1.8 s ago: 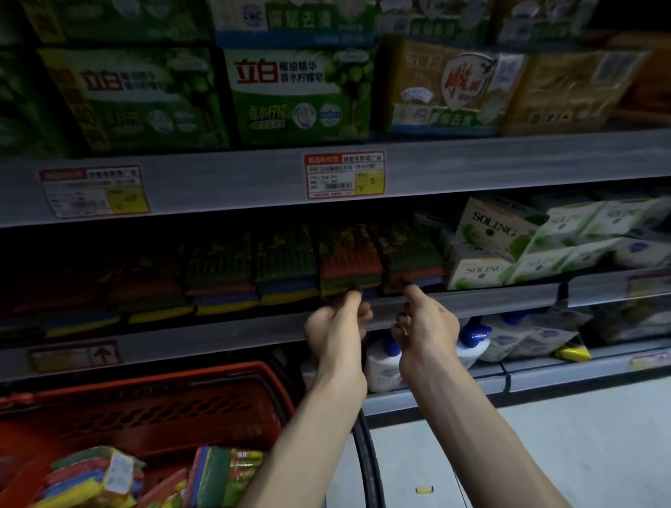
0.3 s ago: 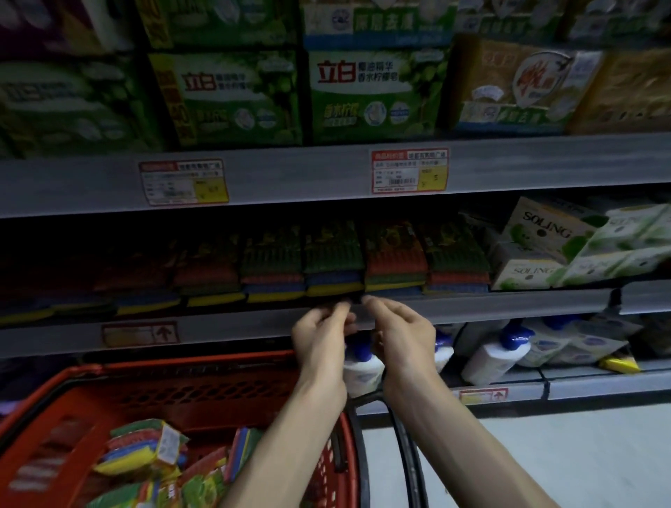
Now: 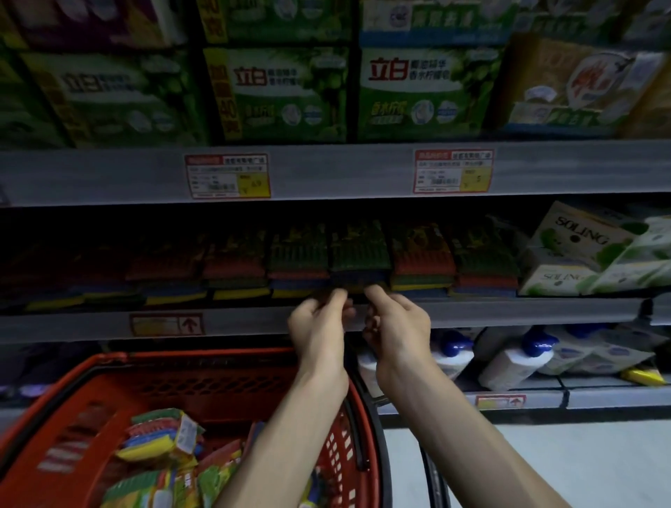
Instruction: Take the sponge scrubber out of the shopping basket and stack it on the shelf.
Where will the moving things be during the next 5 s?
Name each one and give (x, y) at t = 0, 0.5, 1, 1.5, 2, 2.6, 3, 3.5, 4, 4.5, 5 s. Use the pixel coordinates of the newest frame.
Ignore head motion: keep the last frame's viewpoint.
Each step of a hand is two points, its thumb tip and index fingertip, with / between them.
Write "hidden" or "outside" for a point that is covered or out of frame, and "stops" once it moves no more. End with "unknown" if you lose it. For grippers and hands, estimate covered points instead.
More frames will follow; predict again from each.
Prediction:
green-topped multicolor sponge pack: (160, 437) (160, 437) (160, 437) (160, 437) (160, 437) (160, 437) (160, 437) (160, 437) (151, 445) (96, 443) (5, 448)
green, blue and yellow sponge pack: (359, 257) (359, 253) (360, 257) (362, 271) stops
left hand: (341, 291)/(347, 299) (346, 282)/(344, 293) (350, 284)/(354, 292) (336, 304)/(340, 304) (249, 365)/(257, 373) outside outside outside/(55, 476) outside/(44, 495) outside/(13, 432) outside
right hand: (364, 289)/(369, 305) (366, 280)/(371, 290) (365, 281)/(369, 294) (359, 300)/(359, 305) (279, 382)/(289, 371) outside outside/(191, 503) outside/(196, 446) (131, 479)/(150, 434) (47, 451)/(98, 427) (83, 394)/(65, 440)

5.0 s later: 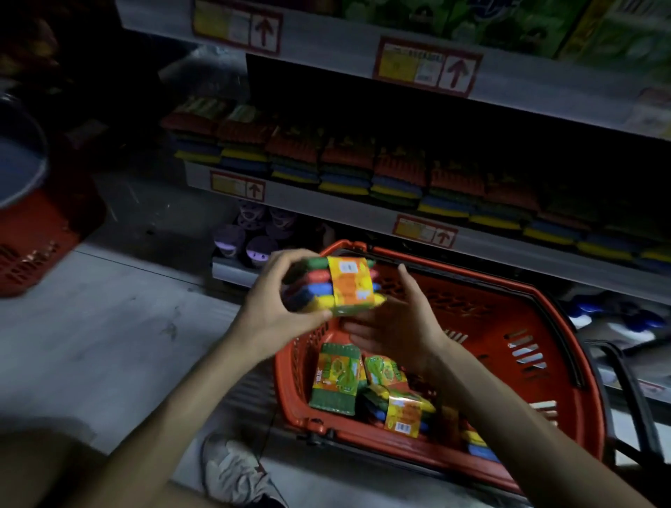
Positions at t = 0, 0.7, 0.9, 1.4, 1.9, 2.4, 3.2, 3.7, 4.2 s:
green-topped multicolor sponge pack: (335, 285) (306, 270) (285, 261) (293, 251) (362, 243) (574, 226) outside outside outside
green-topped multicolor sponge pack: (337, 377) (337, 377) (337, 377) (341, 386) (412, 329) outside outside outside outside
left hand: (330, 316)/(317, 260) (313, 278)/(299, 267) (294, 268)/(268, 261) (286, 251)/(287, 246) (358, 242)/(359, 238) (645, 240)/(570, 209) outside outside outside
right hand: (398, 263)/(355, 294) (329, 271)/(342, 277) (340, 296)/(345, 302) (345, 389)/(345, 351) (430, 318)/(438, 284) outside outside outside outside

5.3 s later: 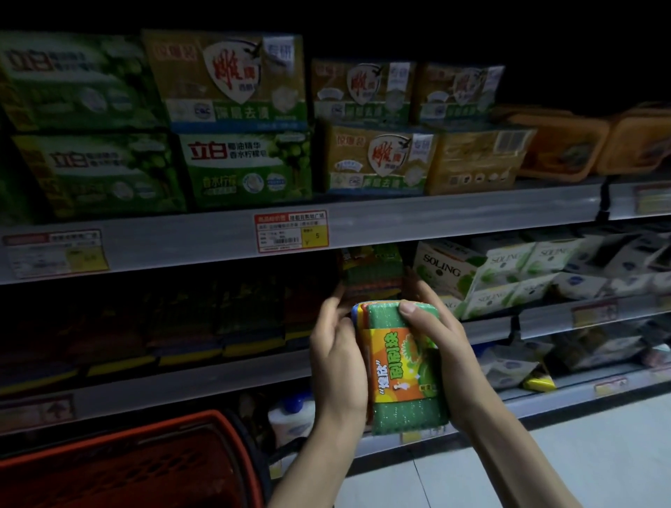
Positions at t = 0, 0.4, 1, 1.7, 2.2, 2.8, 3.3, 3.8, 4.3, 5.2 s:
green-topped multicolor sponge pack: (402, 366) (403, 362) (402, 358) (384, 389) (335, 382) (323, 387) (325, 391) (329, 387) (317, 376) (298, 314)
left hand: (349, 311)/(366, 290) (350, 305)/(371, 292) (348, 300)/(364, 295) (384, 353)/(377, 335) (342, 351)/(324, 333) (327, 373)/(300, 337) (332, 377)/(303, 340) (336, 373)/(306, 336) (299, 349)/(287, 336) (282, 396)/(269, 359)
right hand: (403, 313)/(406, 280) (406, 307)/(414, 281) (405, 303)/(415, 271) (391, 328)/(379, 313) (397, 307)/(396, 320) (388, 292)/(393, 304) (396, 303)/(396, 305) (390, 302)/(398, 309) (376, 325)/(361, 350) (319, 338)/(337, 335)

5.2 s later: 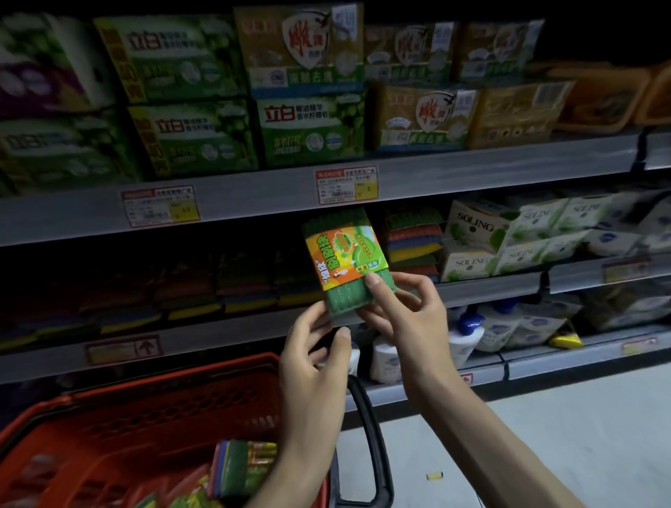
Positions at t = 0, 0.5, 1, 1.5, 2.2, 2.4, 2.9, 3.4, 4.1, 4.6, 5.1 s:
green-topped multicolor sponge pack: (348, 262) (352, 246) (359, 239) stops
green-topped multicolor sponge pack: (243, 468) (243, 468) (243, 468) (243, 468) (243, 468) (243, 468) (243, 468) (243, 468) (243, 468) (234, 471) (224, 473)
left hand: (343, 324)/(331, 294) (342, 298)/(322, 261) (340, 275)/(328, 247) (345, 268)/(340, 249) (346, 274)/(332, 246) (343, 275)/(330, 250) (311, 327)/(307, 295) (114, 507)/(142, 448) outside outside outside
right hand: (372, 278)/(384, 279) (376, 265)/(382, 250) (369, 279)/(388, 247) (369, 281)/(387, 245) (372, 287)/(379, 254) (376, 282)/(383, 255) (344, 315)/(356, 280) (197, 480)/(206, 432) outside outside (221, 488)/(223, 446)

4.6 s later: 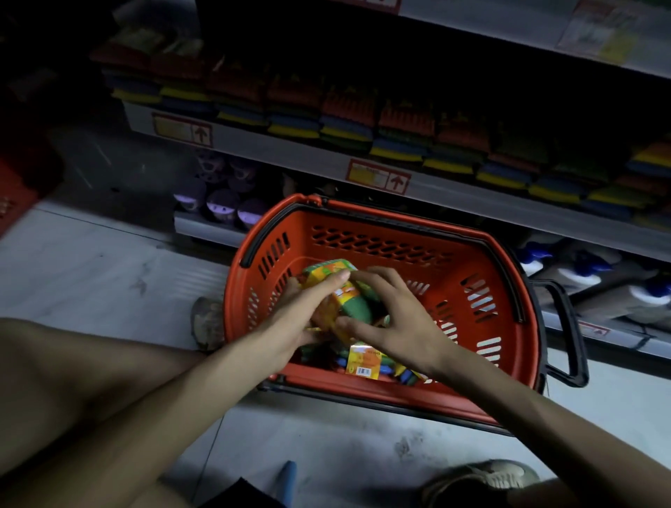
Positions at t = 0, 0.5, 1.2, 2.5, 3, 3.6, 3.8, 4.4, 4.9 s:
green-topped multicolor sponge pack: (338, 296) (317, 284) (332, 298) (426, 266) (511, 238) (590, 194) (611, 182) (626, 143) (626, 137)
green-topped multicolor sponge pack: (392, 308) (389, 308) (382, 315) (492, 283) (558, 348) (583, 319) (579, 297) (574, 245) (569, 232)
left hand: (350, 274)/(326, 275) (322, 272)/(273, 247) (339, 288)/(316, 259) (448, 238)/(414, 231) (536, 212)/(502, 207) (651, 163)/(572, 179) (630, 176)/(585, 179) (605, 171)/(599, 159) (606, 166)/(624, 132)
right hand: (342, 317)/(347, 275) (398, 315)/(398, 288) (382, 338)/(385, 284) (554, 240)/(518, 242) (591, 254)/(558, 272) (652, 236)/(645, 242) (659, 222)/(658, 226) (662, 178)/(665, 179) (660, 165)/outside

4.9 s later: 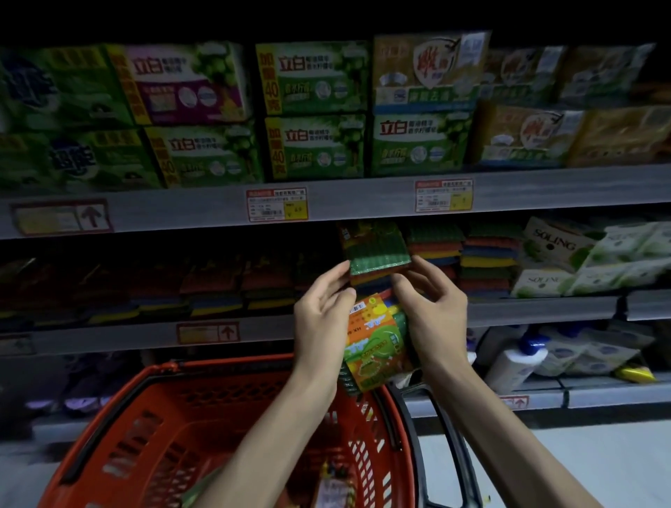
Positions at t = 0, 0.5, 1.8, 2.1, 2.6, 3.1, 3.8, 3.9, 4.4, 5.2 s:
green-topped multicolor sponge pack: (375, 341) (378, 347) (394, 345) (393, 351) (396, 357) (359, 359) (290, 365) (286, 368) (288, 348) (264, 282)
left hand: (350, 288)/(350, 259) (354, 276)/(344, 246) (344, 279)/(347, 263) (343, 280)/(347, 266) (343, 285)/(347, 273) (345, 393)/(328, 329) (267, 388)/(279, 356) (269, 391)/(280, 359) (250, 326)/(273, 333) (256, 345)/(234, 298)
right hand: (395, 274)/(409, 254) (390, 272)/(407, 249) (418, 276)/(425, 258) (419, 285)/(414, 275) (423, 290)/(416, 283) (398, 296)/(372, 313) (325, 367)/(327, 324) (319, 370)/(324, 326) (327, 339)/(331, 333) (299, 311)/(308, 307)

